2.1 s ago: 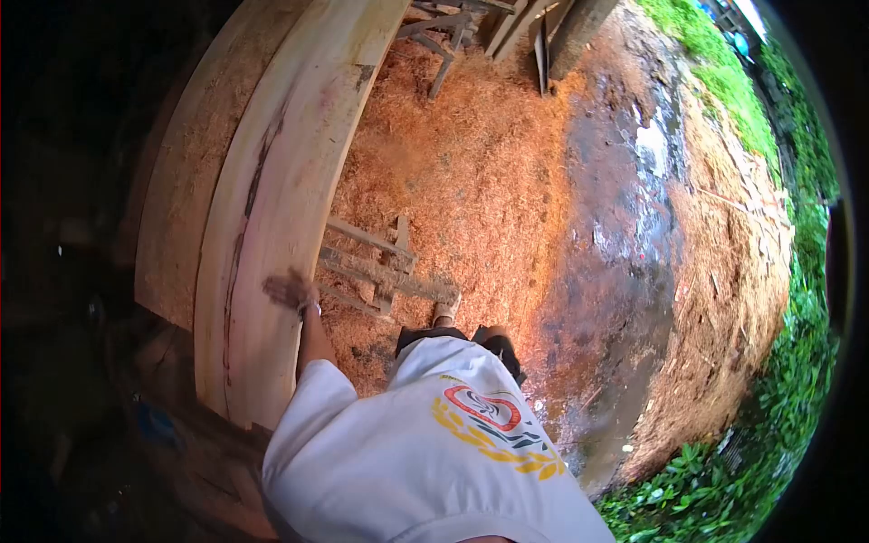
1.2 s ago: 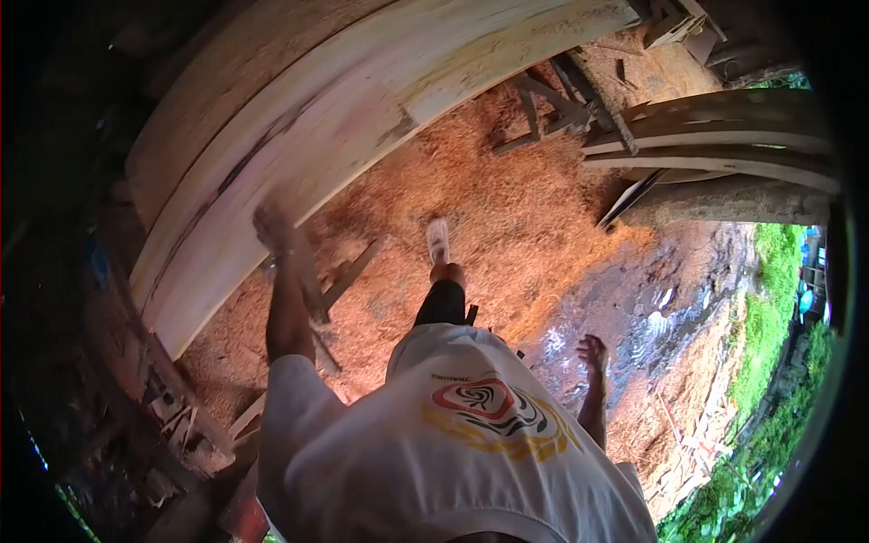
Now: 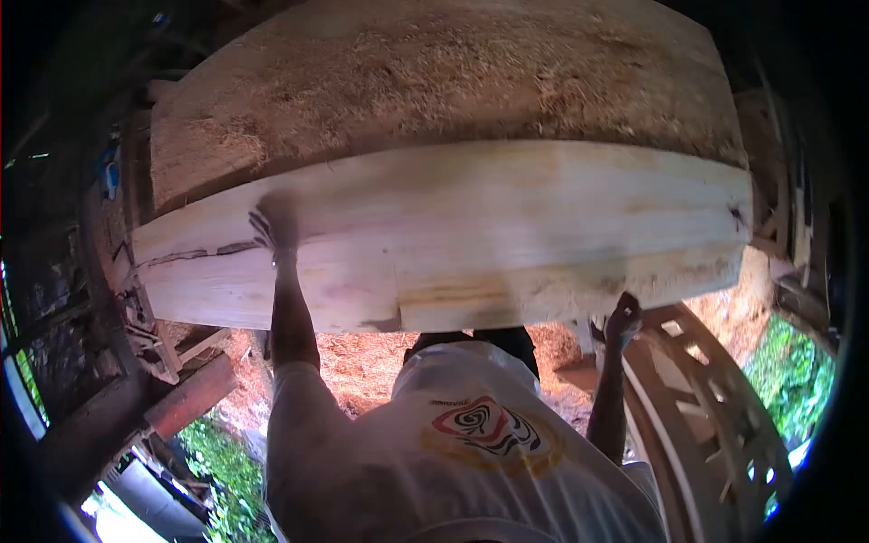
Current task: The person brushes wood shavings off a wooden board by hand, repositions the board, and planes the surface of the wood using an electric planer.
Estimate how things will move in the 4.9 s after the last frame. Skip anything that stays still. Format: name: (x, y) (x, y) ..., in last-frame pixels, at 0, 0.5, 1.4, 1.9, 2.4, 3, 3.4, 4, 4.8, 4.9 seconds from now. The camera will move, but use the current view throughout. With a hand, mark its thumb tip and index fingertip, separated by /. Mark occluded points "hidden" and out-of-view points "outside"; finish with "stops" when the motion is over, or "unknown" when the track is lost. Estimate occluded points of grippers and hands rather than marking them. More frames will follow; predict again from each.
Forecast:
left hand: (293, 207)/(256, 202) (499, 90)/(476, 72) (219, 222)/(203, 225) (203, 233)/(188, 236) (202, 232)/(188, 236) (201, 228)/(188, 233) (203, 226)/(188, 230) (205, 226)/(191, 230) (264, 220)/(245, 216) (309, 202)/(291, 191)
right hand: (625, 297)/(625, 294) (628, 187)/(639, 187) (506, 136)/(515, 137) (209, 200)/(219, 195) (151, 216)/(151, 216) (190, 191)/(183, 187) (258, 55)/(260, 40) (317, 44)/(328, 26) (534, 45)/(541, 31) (595, 65)/(602, 54)

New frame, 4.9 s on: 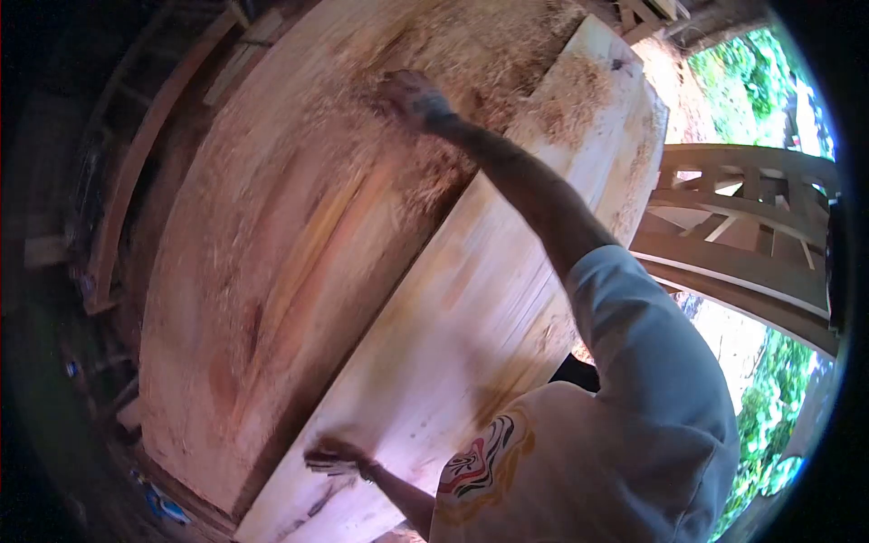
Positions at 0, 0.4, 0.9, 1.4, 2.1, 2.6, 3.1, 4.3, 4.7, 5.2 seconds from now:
long pale wooden board: (468, 319) (468, 319) (468, 319) (468, 319) (468, 319) (468, 319) (468, 319) (468, 319) (468, 319) (443, 422)
left hand: (325, 438)/(306, 446) (514, 176)/(489, 148) (531, 189)/(529, 167) (532, 186)/(531, 165) (531, 193)/(527, 172) (530, 196)/(527, 168) (535, 200)/(528, 172) (519, 204)/(511, 178) (411, 484)/(401, 477) (406, 525)/(400, 516)
right hand: (388, 104)/(382, 84) (522, 27)/(528, 13) (441, 212)/(425, 219) (556, 12)/(557, 6) (533, 1)/outside (387, 180)/(357, 176) outside (626, 193)/(625, 184) (609, 289)/(588, 303) (626, 295)/(594, 298)

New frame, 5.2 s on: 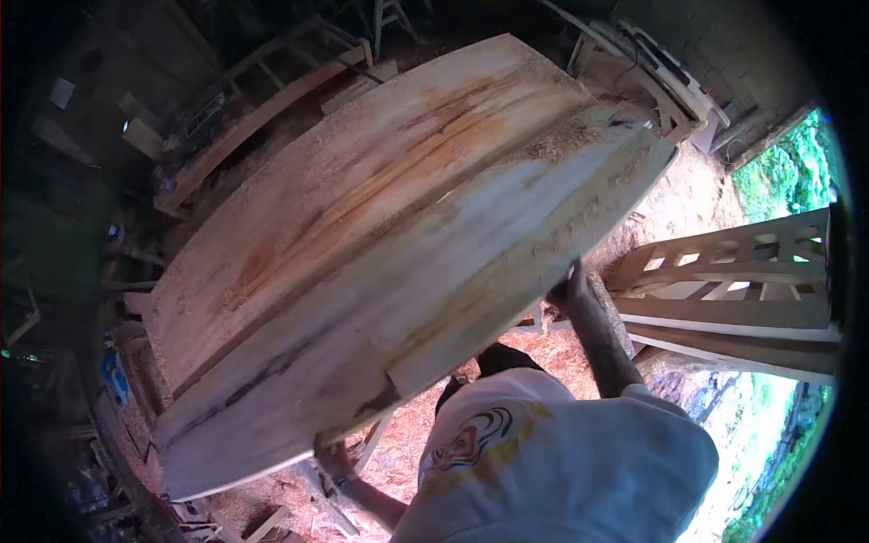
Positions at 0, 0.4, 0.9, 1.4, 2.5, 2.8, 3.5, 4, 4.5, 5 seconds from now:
long pale wooden board: (401, 305) (369, 270) (451, 255) (462, 260) (318, 221) (317, 206) (330, 220) (317, 224) (287, 241) (287, 241)
left hand: (319, 435)/(319, 428) (212, 366)/(217, 364) (214, 382)/(206, 384) (249, 339)/(236, 340) (180, 251)/(156, 262) (201, 204)/(201, 216) (244, 179)/(242, 182) (264, 204)/(247, 199) (297, 298)/(272, 290) (376, 442)/(351, 440)
right hand: (570, 255)/(545, 258) (511, 143)/(519, 168) (531, 29)/(537, 44) (481, 162)/(478, 166) (365, 113)/(364, 101) (349, 84)/(361, 81) (338, 112)/(343, 110) (342, 139)/(340, 123) (428, 285)/(419, 263) (459, 321)/(446, 297)

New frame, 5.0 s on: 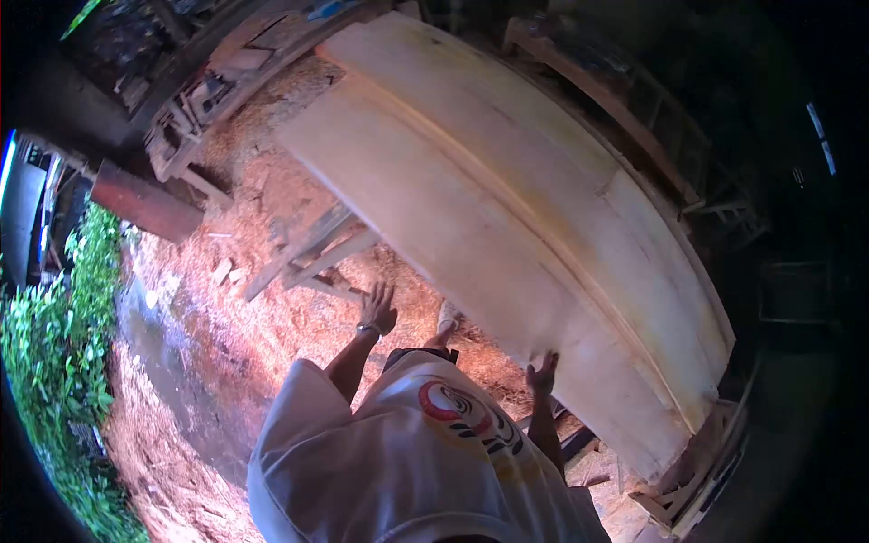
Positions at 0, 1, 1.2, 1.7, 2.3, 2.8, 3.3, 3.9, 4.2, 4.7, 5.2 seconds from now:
blue and grey electric planer: (326, 10) (326, 10) (326, 10) (326, 10) (326, 10) (326, 10) (326, 10) (341, 6) (349, 6) outside outside
left hand: (395, 311)/(390, 285) (220, 321)/(225, 320) (204, 298)/(208, 298) (181, 248)/(185, 248) (187, 187)/(191, 188) (250, 70)/(244, 79) outside outside outside outside outside
right hand: (531, 364)/(551, 348) (322, 324)/(326, 326) (273, 268)/(283, 273) (259, 268)/(272, 268) (247, 133)/(248, 131) (314, 69)/(317, 67) (365, 38)/(370, 39) (362, 36)/(363, 36) (362, 38)/(363, 39) (364, 43)/(365, 44) (365, 32)/(365, 33)

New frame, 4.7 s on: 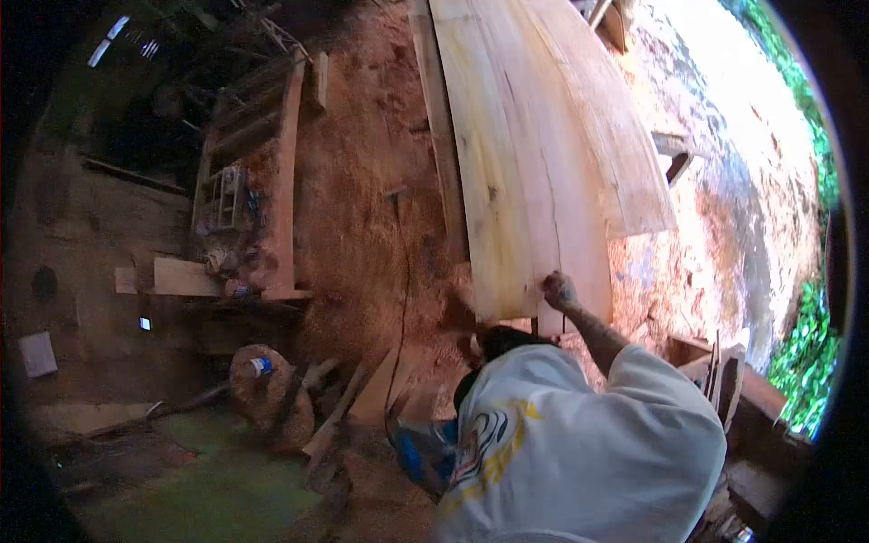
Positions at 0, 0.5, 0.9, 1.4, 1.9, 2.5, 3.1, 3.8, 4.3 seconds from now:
blue and grey electric planer: (424, 441) (327, 309) (405, 170) (481, 177) (466, 198) (542, 283) (517, 302) (495, 308) (546, 305)
left hand: (392, 426)/(396, 422) (347, 310)/(347, 312) (392, 165)/(412, 160) (466, 157)/(498, 166) (445, 197)/(461, 220) (451, 170)/(458, 176) (526, 193)/(539, 173) (525, 193)/(537, 175) (474, 190)/(487, 171)
right hand: (546, 287)/(545, 287) (547, 287)/(547, 286) (530, 288)/(532, 285) (467, 257)/(469, 256) (490, 215)/(479, 215) (525, 260)/(537, 267) (507, 290)/(517, 294) (478, 289)/(486, 294) (519, 285)/(527, 288)

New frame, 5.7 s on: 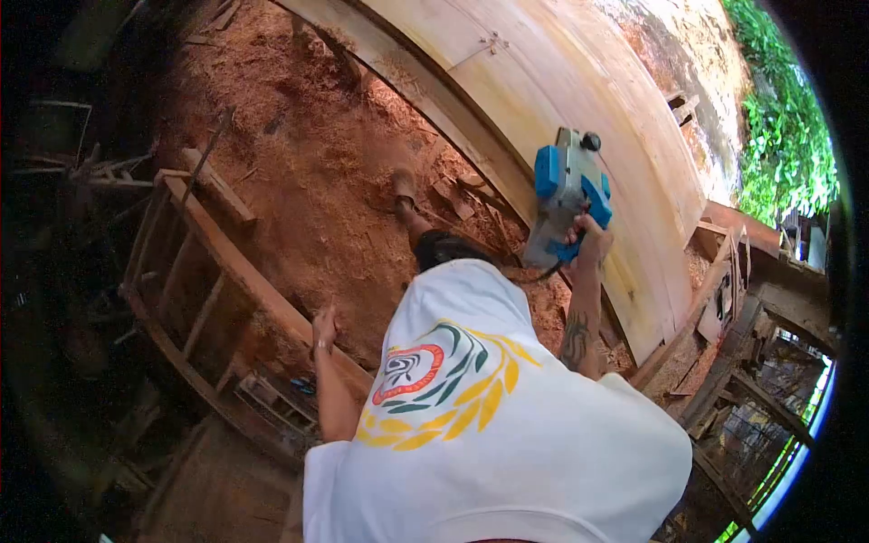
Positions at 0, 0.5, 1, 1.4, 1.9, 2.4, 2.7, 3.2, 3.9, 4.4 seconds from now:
blue and grey electric planer: (568, 194) (502, 51) (507, 52) (503, 56) (508, 45) (492, 55) (506, 46) (488, 48) (485, 64) (511, 45)
left hand: (332, 308)/(338, 315) (275, 205)/(281, 208) outside (428, 2)/outside stops
right hand: (579, 215)/(582, 210) (495, 69)/(500, 71) (487, 67)/(491, 70) (474, 67)/(480, 71) (478, 51)/(481, 59) (459, 60)/(464, 66) (475, 50)/(477, 57) (457, 54)/(464, 58) (453, 71)/(459, 76) (485, 56)/(493, 57)

